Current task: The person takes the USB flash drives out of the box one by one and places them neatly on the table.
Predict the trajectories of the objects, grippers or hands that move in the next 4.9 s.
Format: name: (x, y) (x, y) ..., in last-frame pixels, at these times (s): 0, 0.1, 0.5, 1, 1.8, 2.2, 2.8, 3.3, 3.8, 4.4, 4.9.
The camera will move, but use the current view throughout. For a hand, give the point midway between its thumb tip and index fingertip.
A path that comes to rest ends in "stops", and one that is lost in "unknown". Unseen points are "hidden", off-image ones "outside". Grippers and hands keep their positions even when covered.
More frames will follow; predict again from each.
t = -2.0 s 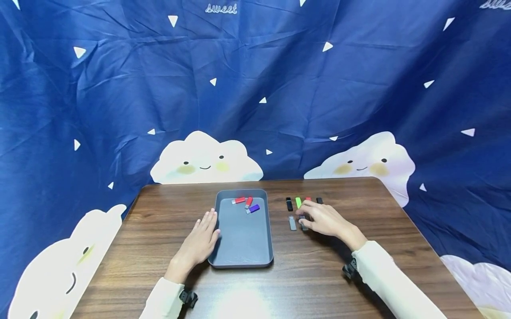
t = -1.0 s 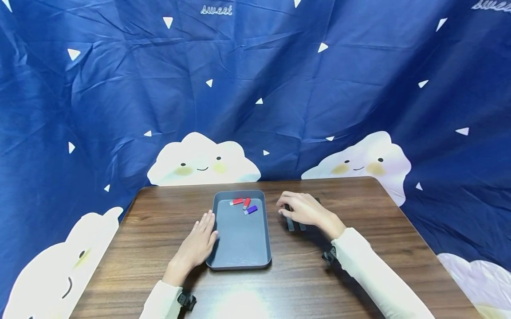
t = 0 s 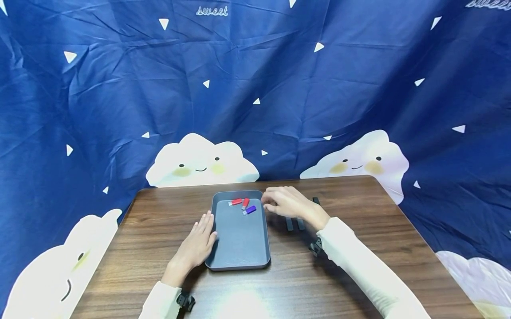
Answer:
right hand: (269, 205) (268, 204) (264, 203) (259, 203) (252, 201) (249, 200) (244, 198) (240, 199) (238, 201) (243, 204) (244, 205)

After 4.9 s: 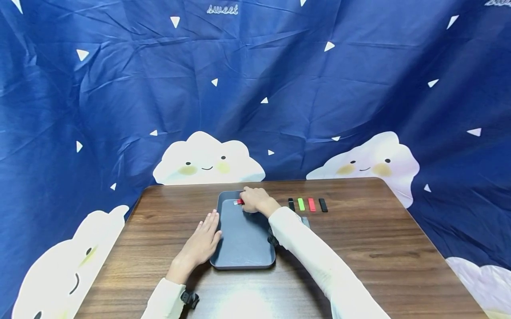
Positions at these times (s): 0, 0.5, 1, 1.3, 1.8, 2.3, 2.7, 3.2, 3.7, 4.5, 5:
right hand: (249, 204) (250, 205) (249, 205) (249, 206) (246, 206) (244, 209) stops

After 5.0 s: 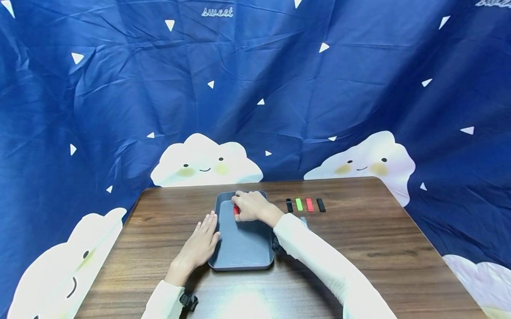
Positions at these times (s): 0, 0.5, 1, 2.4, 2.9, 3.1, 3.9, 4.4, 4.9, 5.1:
red USB flash drive: (236, 209) (238, 209) (240, 210) (258, 206) (265, 205) (267, 205) (277, 204) (284, 203) (292, 204) (293, 203)
right hand: (240, 209) (242, 210) (244, 211) (261, 206) (268, 205) (270, 204) (281, 203) (288, 202) (296, 204) (298, 203)

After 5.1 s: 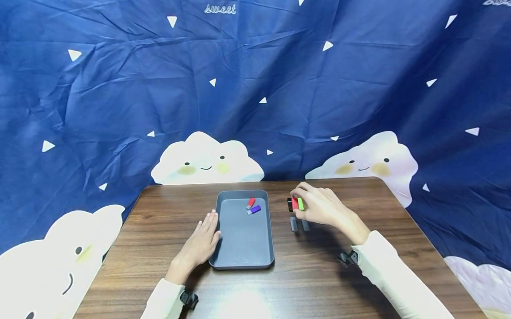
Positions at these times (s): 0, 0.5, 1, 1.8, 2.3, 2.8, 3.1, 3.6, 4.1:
red USB flash drive: (295, 203) (301, 204) (307, 206) (317, 210) (320, 213) (322, 215) (322, 217) stops
right hand: (300, 203) (306, 205) (311, 206) (321, 209) (325, 212) (326, 214) (326, 216) stops

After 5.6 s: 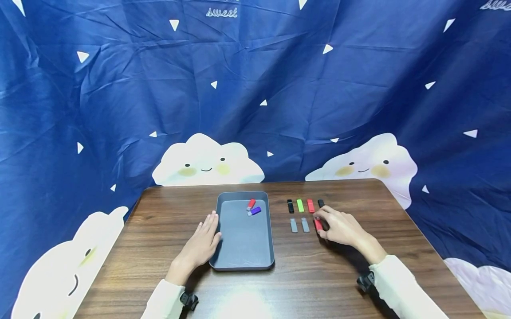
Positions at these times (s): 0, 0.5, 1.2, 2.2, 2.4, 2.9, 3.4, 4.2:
right hand: (322, 222) (321, 223) (320, 224) (322, 223) (321, 223) (322, 223) (320, 221) (314, 215)

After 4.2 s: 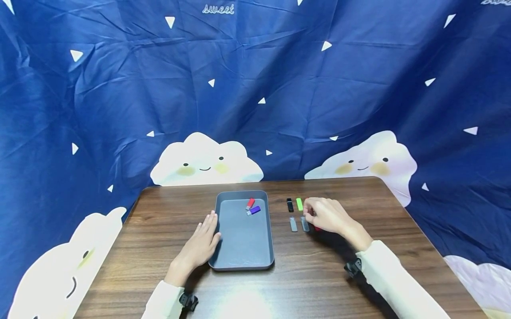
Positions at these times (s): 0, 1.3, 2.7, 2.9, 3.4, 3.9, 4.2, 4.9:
right hand: (313, 214) (296, 206) (274, 196) (272, 195) (264, 195) (258, 195) stops

